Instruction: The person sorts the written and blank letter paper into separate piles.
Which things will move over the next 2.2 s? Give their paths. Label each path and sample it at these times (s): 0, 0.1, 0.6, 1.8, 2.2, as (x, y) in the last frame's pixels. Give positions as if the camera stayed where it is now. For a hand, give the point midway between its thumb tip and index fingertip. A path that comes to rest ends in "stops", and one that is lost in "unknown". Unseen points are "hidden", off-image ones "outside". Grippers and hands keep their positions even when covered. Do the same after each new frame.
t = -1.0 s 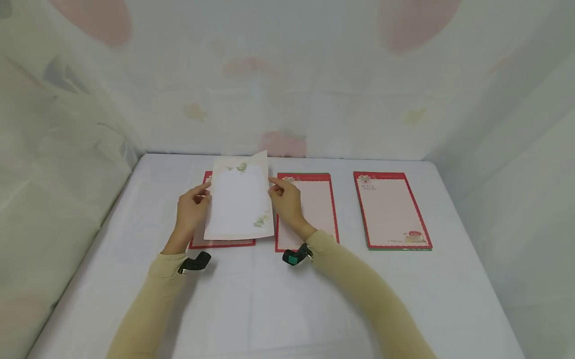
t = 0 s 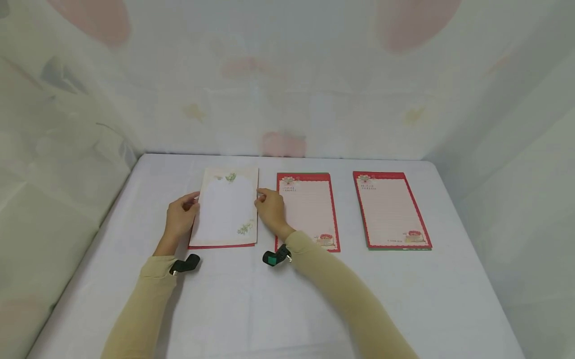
left hand: (189, 198) (189, 199) (188, 201) (186, 199) (195, 185)
right hand: (250, 195) (249, 196) (248, 198) (250, 199) (260, 189)

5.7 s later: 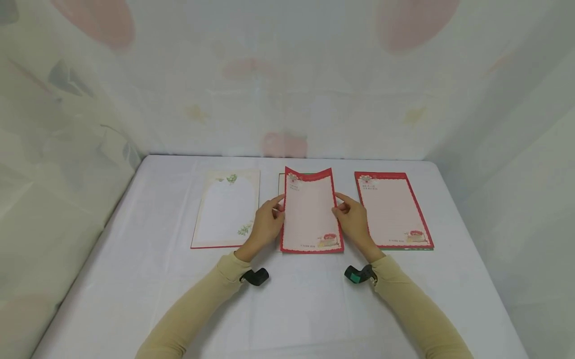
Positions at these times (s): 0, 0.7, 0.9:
written red-bordered letter paper: (311, 210) (329, 202) (337, 199)
left hand: (278, 204) (295, 195) (302, 192)
right hand: (328, 201) (348, 192) (357, 190)

